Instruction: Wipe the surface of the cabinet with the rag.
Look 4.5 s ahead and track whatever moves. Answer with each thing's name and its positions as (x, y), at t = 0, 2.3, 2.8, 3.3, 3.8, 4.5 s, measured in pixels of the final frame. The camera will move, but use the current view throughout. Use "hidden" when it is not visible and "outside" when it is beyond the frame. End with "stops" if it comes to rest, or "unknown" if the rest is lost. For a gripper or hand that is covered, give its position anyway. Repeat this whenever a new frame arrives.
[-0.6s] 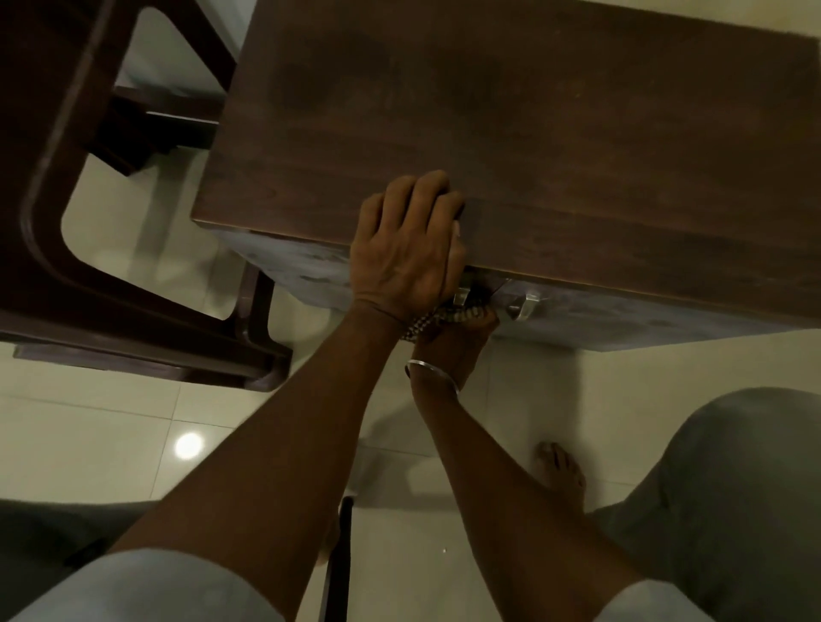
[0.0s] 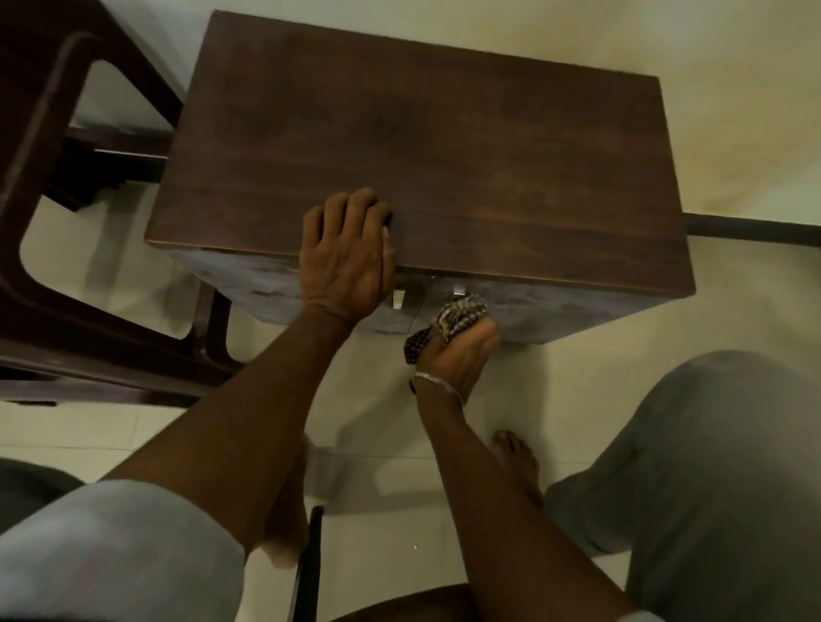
black and white checkered rag: (452, 319) hidden hidden (454, 314) (496, 280) outside

